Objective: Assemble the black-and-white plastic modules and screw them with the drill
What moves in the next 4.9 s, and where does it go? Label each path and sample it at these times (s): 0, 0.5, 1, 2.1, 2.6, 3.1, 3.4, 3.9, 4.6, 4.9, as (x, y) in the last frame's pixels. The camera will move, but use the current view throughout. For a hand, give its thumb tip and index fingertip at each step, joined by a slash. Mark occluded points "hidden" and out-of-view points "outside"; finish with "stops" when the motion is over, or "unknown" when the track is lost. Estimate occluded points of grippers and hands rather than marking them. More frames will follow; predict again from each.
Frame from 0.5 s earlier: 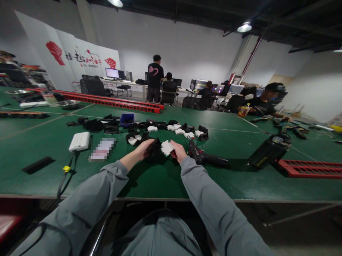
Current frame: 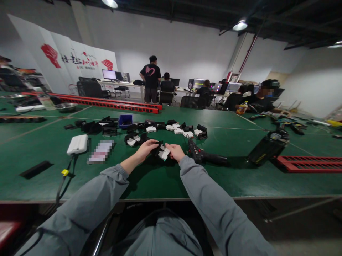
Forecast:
black plastic housing: (158, 150) (162, 148) (161, 146) (155, 146) (150, 143) (152, 145) (149, 143) (151, 143) (153, 144) (155, 145)
white plastic module: (164, 153) hidden hidden (160, 147) (149, 142) (152, 144) (152, 143) (153, 142) (157, 143) (160, 144)
left hand: (159, 145)/(159, 142) (161, 151)/(163, 142) (161, 150)/(163, 142) (162, 146)/(160, 143) (149, 137)/(152, 140) (156, 143)/(155, 141) (157, 143)/(153, 140) (155, 143)/(154, 140) (160, 151)/(156, 135) (162, 154)/(159, 136)
right hand: (165, 144)/(167, 151) (166, 148)/(164, 143) (169, 147)/(165, 141) (172, 140)/(164, 141) (167, 154)/(166, 151) (170, 146)/(169, 147) (169, 147)/(168, 148) (164, 147)/(163, 147) stops

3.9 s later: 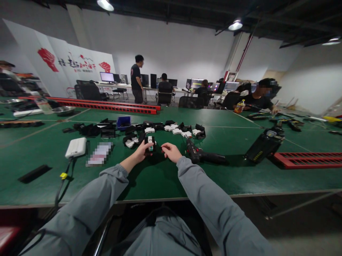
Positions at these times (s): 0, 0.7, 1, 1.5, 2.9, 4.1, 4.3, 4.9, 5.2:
black plastic housing: (149, 144) (151, 145) (153, 146) stops
white plastic module: (151, 143) (155, 143) (158, 144) stops
left hand: (153, 144)/(152, 141) (158, 151)/(154, 136) (160, 154)/(156, 136) (160, 154)/(156, 136) stops

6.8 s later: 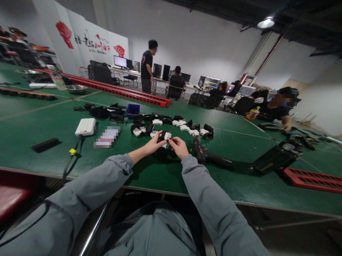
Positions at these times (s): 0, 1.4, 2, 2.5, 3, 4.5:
black plastic housing: (163, 138) (157, 134) (154, 131) (156, 134) (156, 134) (153, 132)
white plastic module: (167, 138) (161, 133) (158, 130) (161, 134) (161, 134) (158, 132)
black cordless drill: (204, 155) (204, 155) (200, 152) (195, 148) (206, 138) (193, 151)
left hand: (166, 141)/(165, 131) (162, 139)/(160, 128) (160, 135)/(156, 126) (162, 140)/(159, 128) (162, 139)/(158, 127) (159, 136)/(153, 127)
right hand: (169, 141)/(170, 142) (170, 146)/(170, 150) (207, 160)/(202, 148) (195, 156)/(194, 145) (200, 146)/(199, 136) (195, 151)/(186, 149)

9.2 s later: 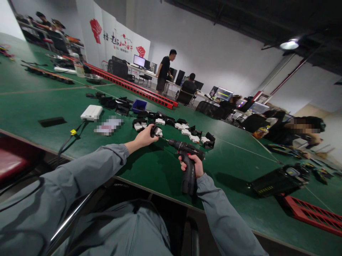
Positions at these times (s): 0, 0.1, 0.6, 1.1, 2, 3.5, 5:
black plastic housing: (154, 131) (154, 131) (157, 133) (158, 136) (161, 138) (171, 133) (171, 131)
white plastic module: (159, 132) (158, 132) (161, 134) (163, 138) (164, 139) (168, 135) (171, 136)
black cordless drill: (189, 155) (190, 155) (203, 151) (190, 163) (197, 169) stops
left hand: (158, 138)/(155, 125) (158, 137)/(155, 125) (160, 140)/(160, 127) (160, 144)/(162, 130) (159, 145)/(164, 129) (150, 130)/(152, 128) (142, 117)/(137, 115)
right hand: (189, 156)/(182, 153) (191, 156)/(183, 153) (198, 157)/(201, 148) (193, 170)/(192, 155) (165, 142)/(170, 131) (169, 140)/(168, 136) (159, 143)/(161, 139)

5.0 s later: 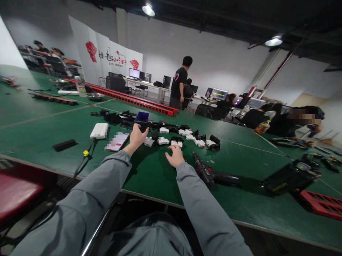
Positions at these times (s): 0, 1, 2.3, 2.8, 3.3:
black-and-white plastic module: (149, 142) hidden (150, 139) (149, 137) (170, 146)
left hand: (148, 129)/(143, 128) (154, 139)/(157, 137) (152, 143)/(148, 140) (148, 140)/(146, 134) (167, 153)/(171, 140)
right hand: (167, 153)/(168, 148) (165, 154)/(165, 148) (165, 154)/(165, 149) (165, 154)/(165, 150) (170, 145)/(169, 145)

